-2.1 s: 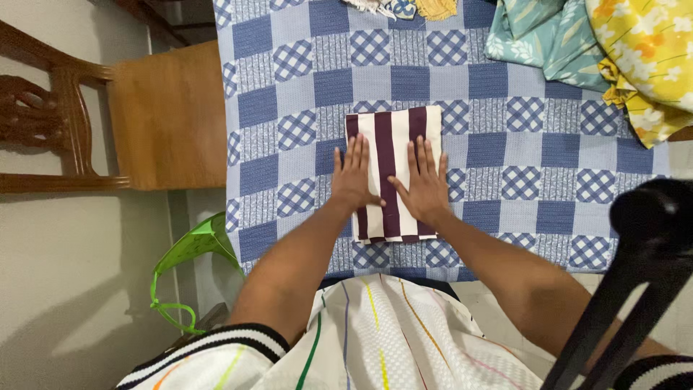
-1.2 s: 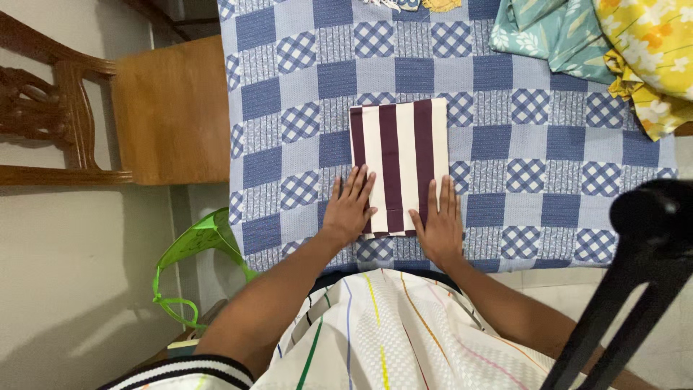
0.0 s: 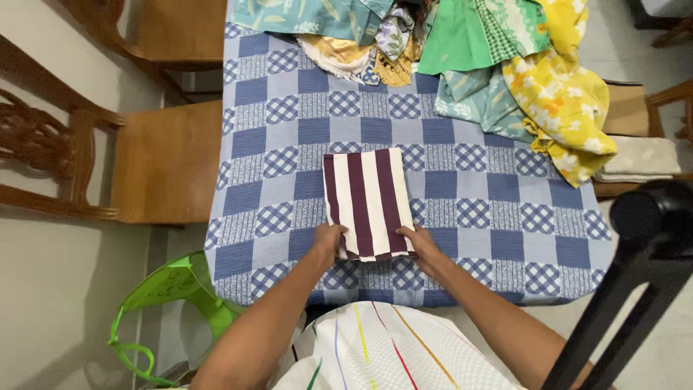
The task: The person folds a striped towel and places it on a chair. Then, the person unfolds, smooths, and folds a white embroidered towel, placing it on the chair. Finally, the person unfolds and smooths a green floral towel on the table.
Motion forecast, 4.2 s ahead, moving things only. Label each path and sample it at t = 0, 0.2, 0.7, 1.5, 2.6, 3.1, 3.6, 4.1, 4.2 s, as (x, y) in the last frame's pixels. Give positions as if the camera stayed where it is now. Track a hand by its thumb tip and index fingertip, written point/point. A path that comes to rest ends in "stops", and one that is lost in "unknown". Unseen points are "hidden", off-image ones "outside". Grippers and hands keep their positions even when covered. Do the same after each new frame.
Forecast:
maroon and white striped towel: (368, 204) (372, 221) (351, 269) outside outside outside outside outside outside
left hand: (346, 228)/(343, 229) (347, 240)/(346, 239) (333, 275)/(339, 273) outside outside outside outside outside outside
right hand: (398, 230)/(402, 226) (403, 240)/(404, 233) (391, 254)/(394, 256) outside/(228, 376) outside outside outside outside outside

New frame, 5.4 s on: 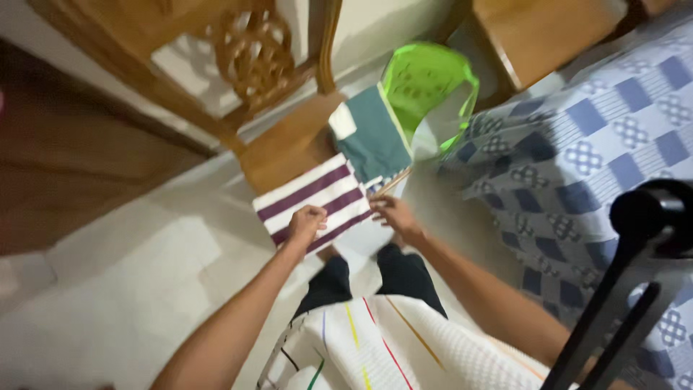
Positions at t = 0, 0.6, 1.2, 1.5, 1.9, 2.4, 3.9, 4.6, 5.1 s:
left hand: (324, 214)/(324, 216) (432, 213)/(433, 211) (583, 309)/(584, 310) (642, 337)/(637, 338) outside/(692, 314) outside outside outside outside
right hand: (374, 206)/(372, 202) (506, 263)/(495, 254) outside outside outside outside outside outside outside

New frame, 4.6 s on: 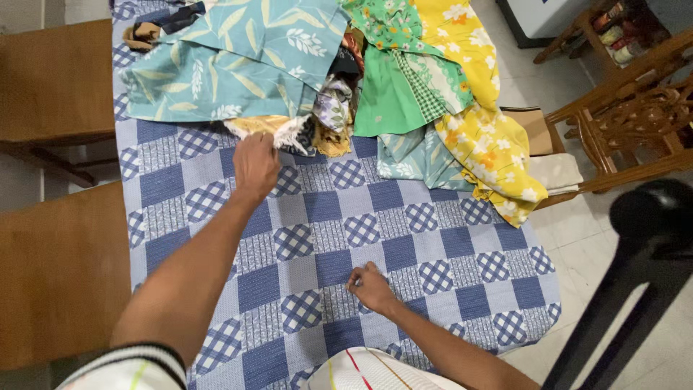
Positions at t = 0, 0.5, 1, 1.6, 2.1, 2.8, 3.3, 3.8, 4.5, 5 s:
white embroidered fringed towel: (271, 132) (289, 231) (312, 293) (384, 311) (372, 305) (375, 308) (372, 333) (379, 360) (370, 293) (367, 250)
teal leaf-print cloth: (240, 63) (240, 63) (240, 63) (240, 63) (284, 120) (266, 149) stops
gold satin fringed cloth: (330, 139) (330, 139) (330, 139) (330, 139) (267, 200) (175, 220) stops
left hand: (274, 147)/(270, 149) (307, 269)/(304, 265) (313, 339)/(311, 342) (279, 217)/(265, 204) (210, 164)/(218, 160) (202, 190)/(189, 182) (342, 288)/(354, 248) (367, 301)/(369, 275) (267, 228)/(271, 211) (223, 175)/(217, 161)
right hand: (347, 289)/(352, 287) (338, 245)/(335, 250) (360, 297)/(355, 280) (451, 345)/(468, 336) (382, 290)/(407, 272) (387, 283)/(397, 278) (382, 290)/(386, 265) (381, 331)/(388, 305) (438, 287)/(443, 270) (487, 212)/(484, 199)

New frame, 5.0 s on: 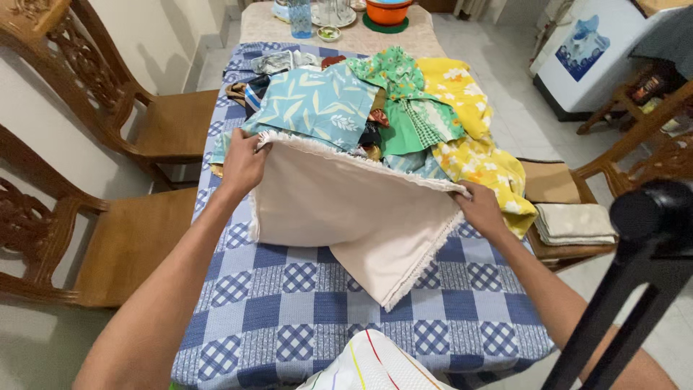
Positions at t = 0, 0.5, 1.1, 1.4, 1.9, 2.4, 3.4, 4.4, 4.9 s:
white embroidered fringed towel: (355, 208) (361, 144) (343, 189) (347, 242) (341, 245) (337, 248) (326, 250) (353, 160) (356, 112)
left hand: (269, 144)/(268, 140) (251, 80)/(254, 75) (256, 218)/(255, 215) (267, 309)/(269, 300) (362, 271)/(362, 267) (396, 252)/(395, 261) (248, 194)/(249, 192) (166, 72)/(171, 64) (143, 40)/(151, 38)
right hand: (453, 195)/(453, 188) (481, 101)/(478, 86) (457, 225)/(447, 211) (437, 277)/(441, 271) (416, 266)/(421, 262) (410, 259)/(409, 254) (451, 258)/(447, 240) (534, 89)/(534, 85) (560, 57)/(558, 56)

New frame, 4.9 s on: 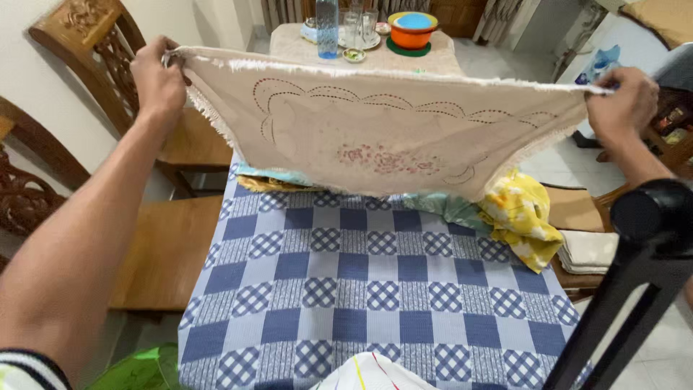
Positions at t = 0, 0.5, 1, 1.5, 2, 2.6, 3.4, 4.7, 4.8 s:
white embroidered fringed towel: (379, 130) (359, 232) (346, 288) (355, 295) (356, 293) (353, 285) (353, 266) (366, 259) (367, 255)
left hand: (175, 55)/(183, 53) (195, 264)/(191, 256) (196, 371)/(200, 359) (231, 333)/(214, 335) (246, 245)/(241, 238) (255, 215)/(249, 205) (248, 188)/(247, 187) (350, 291)/(341, 269) (342, 289)/(332, 268)
right hand: (601, 90)/(600, 89) (512, 300)/(504, 288) (507, 386)/(496, 372) (513, 347)/(511, 347) (476, 263)/(496, 255) (459, 232)/(469, 235) (459, 204)/(467, 202) (381, 292)/(391, 271) (399, 292)/(410, 271)

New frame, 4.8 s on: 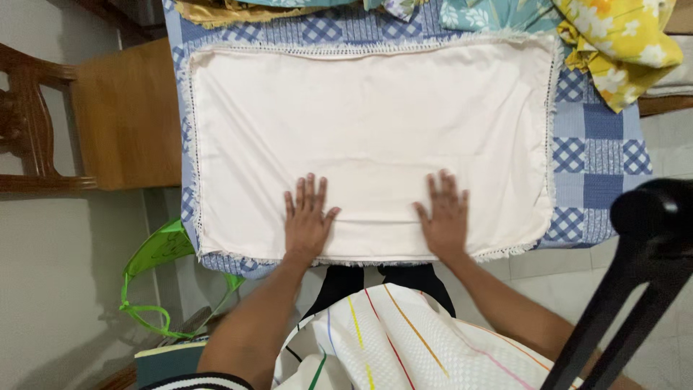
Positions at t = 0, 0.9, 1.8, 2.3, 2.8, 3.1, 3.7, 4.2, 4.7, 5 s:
white embroidered fringed towel: (370, 152) (378, 147) (390, 162) (392, 162) (392, 159) (396, 161) (396, 156) (394, 144) (379, 152) (379, 149)
left hand: (339, 208)/(323, 178) (283, 227)/(253, 207) (424, 226)/(419, 192) (436, 234)/(430, 196) (432, 233)/(430, 194) (432, 233)/(430, 193) (436, 234)/(435, 192) (477, 132)/(471, 98) (475, 99)/(465, 65) (440, 93)/(433, 61)
right hand: (415, 204)/(431, 174) (519, 205)/(543, 194) (566, 202)/(586, 198) (487, 195)/(493, 161) (521, 155)/(544, 127) (490, 157)/(496, 123) (521, 101)/(537, 68) (496, 106)/(504, 75) (497, 99)/(505, 68) (500, 98)/(509, 66)

